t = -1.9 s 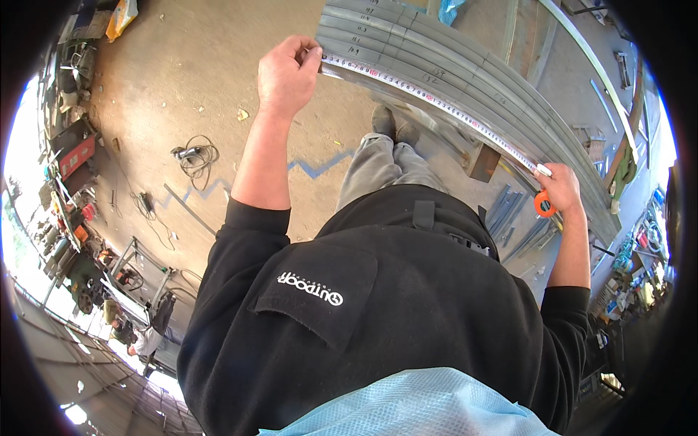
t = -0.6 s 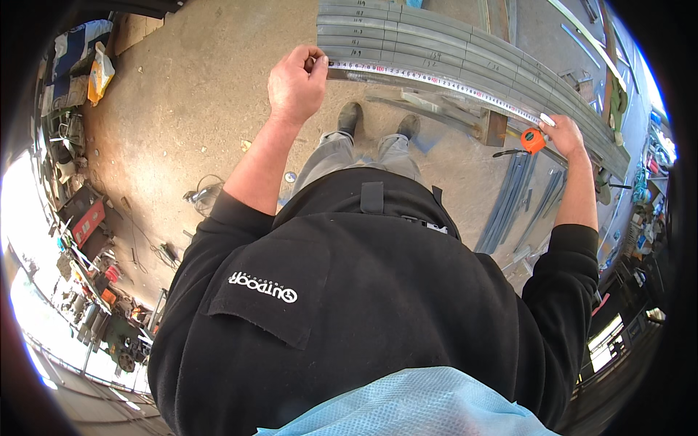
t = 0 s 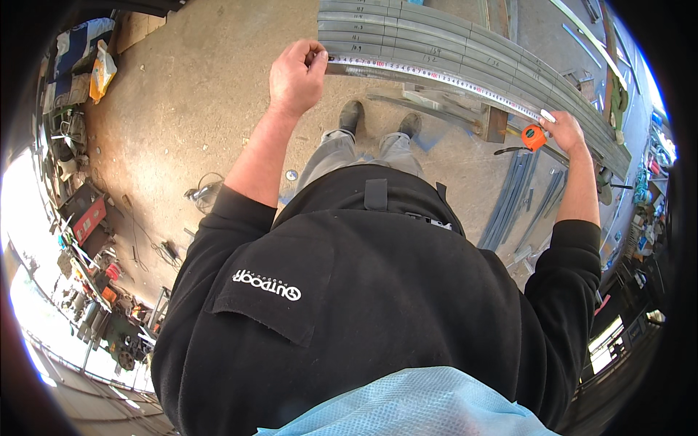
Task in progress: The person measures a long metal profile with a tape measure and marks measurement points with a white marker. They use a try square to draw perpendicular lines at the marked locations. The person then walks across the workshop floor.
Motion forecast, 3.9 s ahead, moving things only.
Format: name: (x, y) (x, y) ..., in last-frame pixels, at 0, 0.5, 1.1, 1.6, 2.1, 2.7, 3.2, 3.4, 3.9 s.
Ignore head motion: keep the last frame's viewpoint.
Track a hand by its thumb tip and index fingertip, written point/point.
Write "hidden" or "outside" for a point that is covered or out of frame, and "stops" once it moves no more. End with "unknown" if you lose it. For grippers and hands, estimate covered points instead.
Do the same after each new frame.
left hand: (322, 55)/(319, 54) (324, 55)/(322, 54) (325, 56)/(323, 54) (334, 63)/(324, 55) (333, 78)/(327, 54) stops

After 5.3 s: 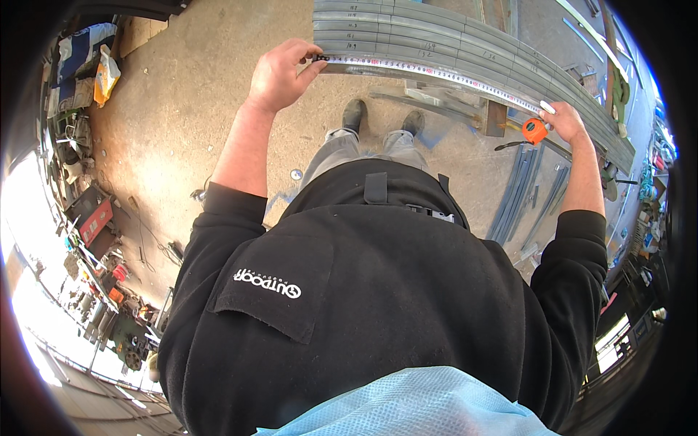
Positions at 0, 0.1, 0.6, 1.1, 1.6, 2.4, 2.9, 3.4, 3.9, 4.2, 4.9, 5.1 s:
orange tape measure: (534, 130) (534, 130) (534, 130) (535, 131) (534, 131) (531, 128) (530, 159) (493, 135) (538, 133) (546, 117) (557, 125) (557, 124)
white marker: (548, 107) (547, 107) (548, 107) (547, 107) (546, 107) (538, 109) (531, 125) (557, 144) (561, 150) (604, 177) (594, 148) (594, 145)
left hand: (323, 65)/(318, 52) (321, 62)/(317, 52) (318, 57)/(316, 53) (318, 56)/(317, 54) (318, 55)/(316, 53) (280, 89)/(270, 87) (427, 124)/(417, 114) (492, 142)/(487, 125) (496, 112)/(490, 107) (496, 106)/(486, 99) (499, 103)/(491, 100) (503, 102)/(495, 98)
right hand: (540, 113)/(543, 114) (540, 113)/(543, 115) (540, 113)/(543, 114) (540, 113)/(543, 115) (539, 112)/(541, 113) (535, 114)/(539, 116) (520, 133)/(520, 144) (548, 139)/(538, 135) (554, 151)/(547, 152) (601, 168)/(599, 163) (591, 145)/(587, 145) (592, 144)/(588, 146)

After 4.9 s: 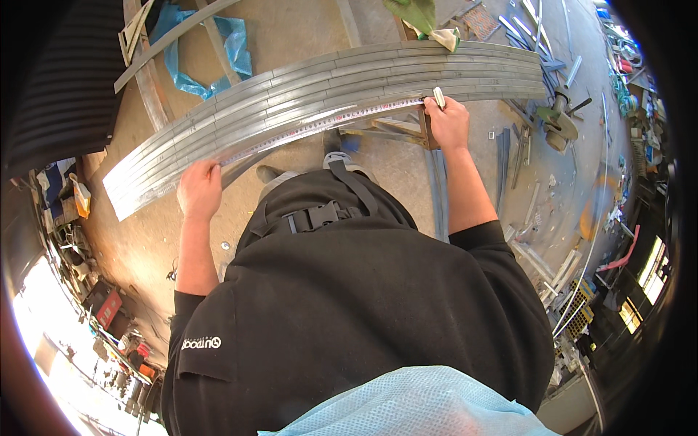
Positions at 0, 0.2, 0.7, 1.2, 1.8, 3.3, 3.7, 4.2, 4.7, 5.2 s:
white marker: (440, 98) (437, 95) (435, 92) (433, 91) (429, 91) stops

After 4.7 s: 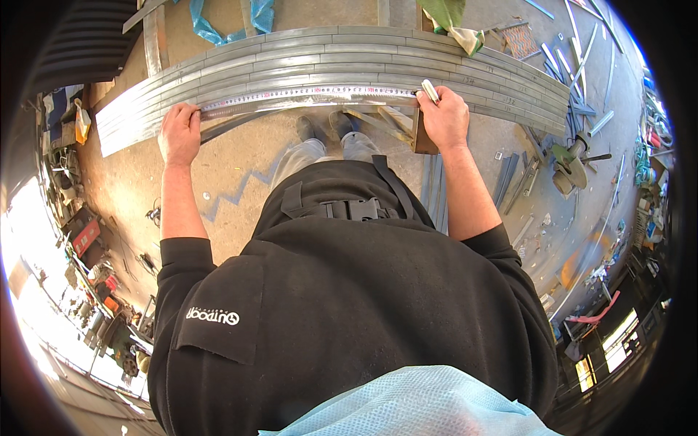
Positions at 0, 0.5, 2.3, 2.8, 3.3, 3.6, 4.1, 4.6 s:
white marker: (431, 92) (430, 90) (429, 90) (435, 90) (441, 102) (435, 98) stops
right hand: (419, 91)/(427, 97) (419, 93)/(425, 96) (418, 93)/(424, 96) (424, 96)/(432, 99) (444, 105)/(450, 102) (437, 100)/(444, 99) stops

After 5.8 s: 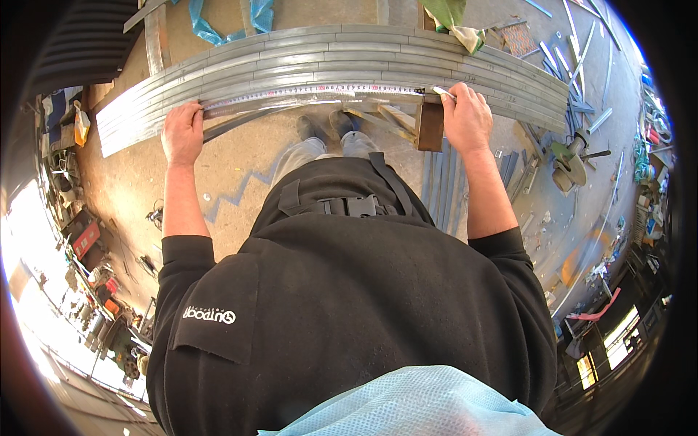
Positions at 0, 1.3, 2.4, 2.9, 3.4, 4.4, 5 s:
orange tape measure: (311, 88) (310, 89) (310, 88) (310, 89) (309, 90) (286, 114) (245, 126)
white marker: (443, 93) (437, 94) (439, 92) (428, 84) (427, 84) (267, 77) (228, 93)
left hand: (198, 111)/(198, 107) (198, 111)/(198, 107) (199, 111)/(199, 107) (199, 111)/(199, 107) (200, 111)/(199, 107) (267, 92)/(276, 88) (168, 150)/(171, 140)
right hand: (440, 96)/(448, 96) (438, 97)/(446, 97) (428, 91)/(437, 93) (422, 87)/(430, 88) (420, 89)/(429, 90) (252, 90)/(254, 85) (221, 106)/(229, 110)

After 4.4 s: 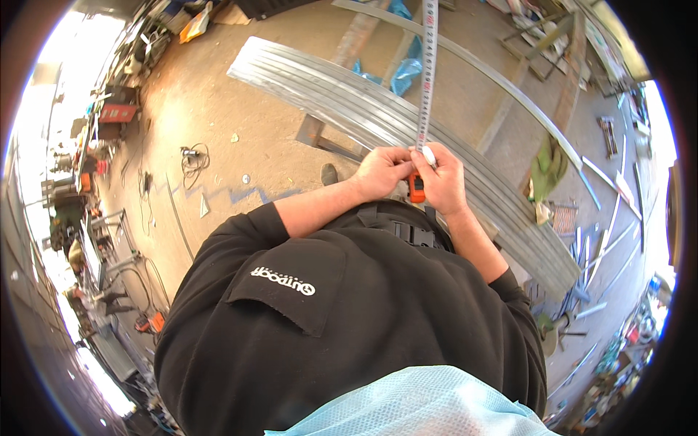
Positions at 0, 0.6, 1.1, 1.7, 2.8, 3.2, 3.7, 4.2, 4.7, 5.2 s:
orange tape measure: (417, 187) (381, 170) (374, 167) (349, 147) (348, 140) (346, 138) (322, 137) (324, 161) (469, 201) (519, 246)
white marker: (429, 156) (386, 137) (372, 139) (370, 137) (374, 135) (380, 136) (351, 126) (316, 124) (501, 178) (545, 236)
left hand: (415, 163)/(419, 164) (293, 127)/(297, 120) (243, 85)/(240, 79) (250, 77)/(247, 75) (252, 75)/(251, 72) (252, 74)/(251, 70) (232, 76)/(230, 72) (257, 94)/(254, 87) (291, 119)/(292, 112) (326, 130)/(326, 120)
right hand: (413, 156)/(414, 152) (371, 139)/(373, 147) (362, 144)/(367, 151) (361, 141)/(367, 149) (367, 140)/(374, 147) (372, 141)/(379, 149) (336, 136)/(341, 147) (293, 126)/(309, 129) (482, 163)/(497, 176) (541, 222)/(545, 236)

